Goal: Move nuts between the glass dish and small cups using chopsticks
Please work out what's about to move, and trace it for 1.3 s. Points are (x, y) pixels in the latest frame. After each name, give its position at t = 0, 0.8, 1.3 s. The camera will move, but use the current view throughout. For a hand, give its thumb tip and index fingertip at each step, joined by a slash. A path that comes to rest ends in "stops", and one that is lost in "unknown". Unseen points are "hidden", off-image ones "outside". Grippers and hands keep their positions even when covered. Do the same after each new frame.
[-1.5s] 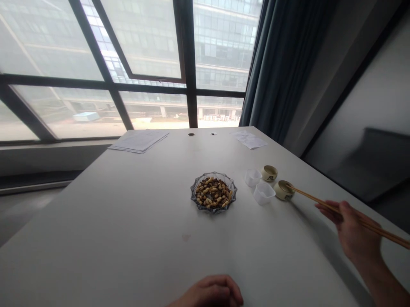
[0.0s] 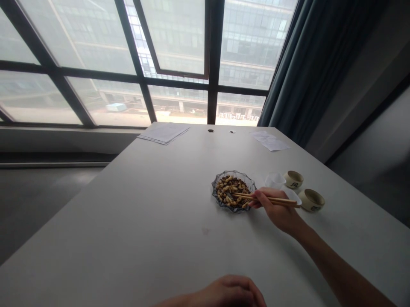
pair of wooden chopsticks: (265, 199) (301, 199) (405, 238)
right hand: (255, 191)/(250, 198) (296, 187)/(286, 192) (388, 218)/(375, 221)

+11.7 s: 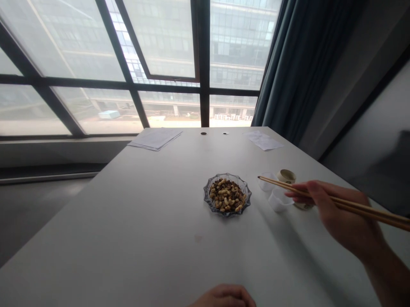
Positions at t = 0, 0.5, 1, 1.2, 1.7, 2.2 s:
pair of wooden chopsticks: (334, 201) (391, 226) (340, 215) (261, 205) (248, 199) (244, 201)
right hand: (305, 183)/(296, 185) (365, 207)/(359, 212) (316, 198)/(304, 199) (250, 197)/(242, 204) (234, 192)/(234, 208) (230, 195)/(233, 211)

